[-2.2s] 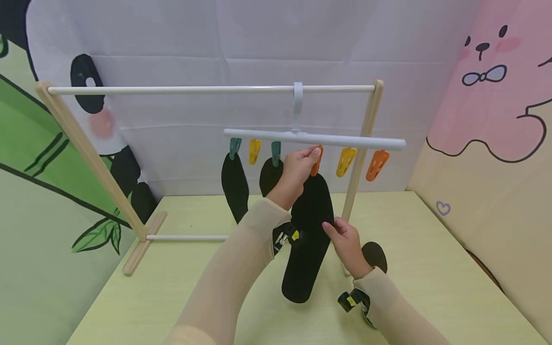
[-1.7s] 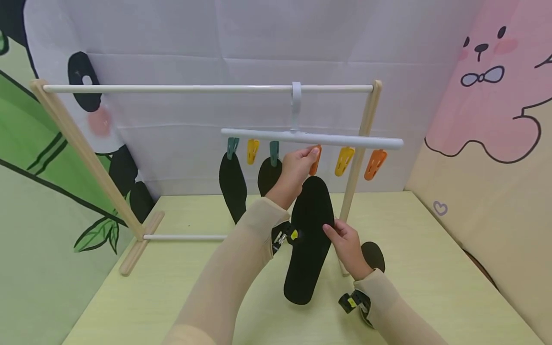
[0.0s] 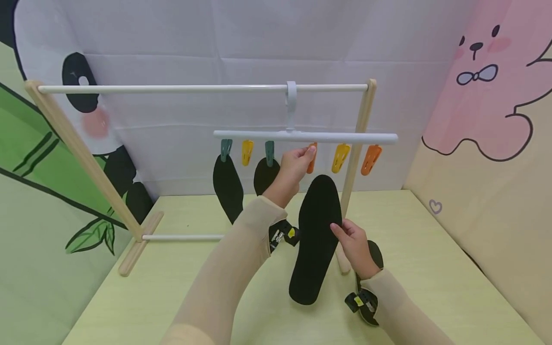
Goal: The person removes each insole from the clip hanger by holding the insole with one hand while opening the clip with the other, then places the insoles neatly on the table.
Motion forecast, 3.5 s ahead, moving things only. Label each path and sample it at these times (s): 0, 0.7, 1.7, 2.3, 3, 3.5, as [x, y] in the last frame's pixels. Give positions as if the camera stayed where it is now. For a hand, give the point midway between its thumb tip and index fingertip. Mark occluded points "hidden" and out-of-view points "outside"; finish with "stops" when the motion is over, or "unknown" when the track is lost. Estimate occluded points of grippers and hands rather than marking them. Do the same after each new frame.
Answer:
large black insole: [317, 239] [328, 239] [348, 248] [360, 256] [379, 265] [388, 273]
right hand: [322, 223] [334, 225] [354, 230] [365, 238] [380, 240] [386, 246]

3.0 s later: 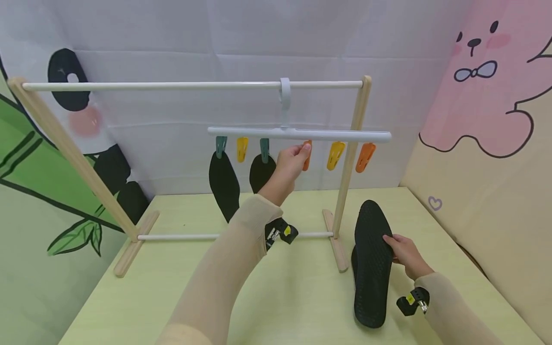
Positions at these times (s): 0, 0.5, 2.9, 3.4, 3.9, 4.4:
large black insole: [373, 262] [382, 270] hidden [392, 280] stops
left hand: [302, 147] [303, 147] [306, 148] [294, 151] [268, 144] unknown

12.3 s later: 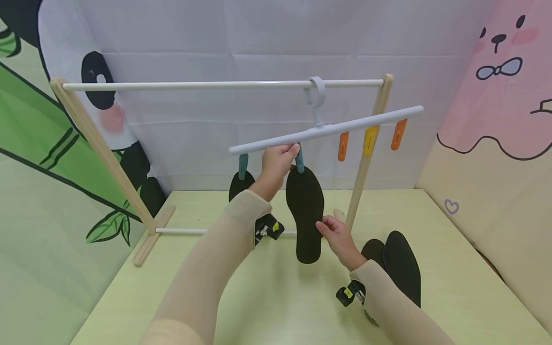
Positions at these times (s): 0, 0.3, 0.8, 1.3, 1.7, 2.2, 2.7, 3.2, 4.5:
dark olive-black insole: [306, 214] [307, 213] [308, 213] [308, 216] [308, 220] [309, 221] [313, 220] [320, 219] [336, 229]
right hand: [308, 224] [309, 224] [310, 224] [312, 217] [312, 223] [314, 223] [317, 223] [323, 223] [339, 232]

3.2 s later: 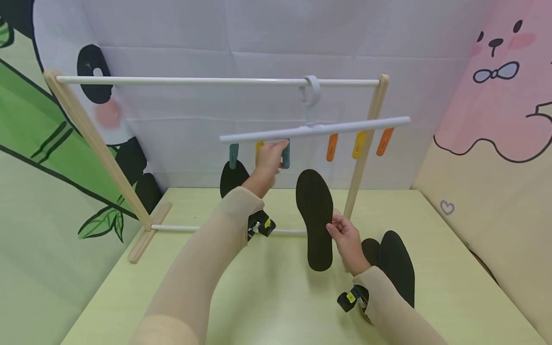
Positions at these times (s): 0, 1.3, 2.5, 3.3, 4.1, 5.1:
dark olive-black insole: [316, 218] [332, 229] [359, 238] [375, 252] [396, 258] [422, 264]
right hand: [319, 222] [334, 231] [362, 240] [378, 253] [399, 255] [426, 260]

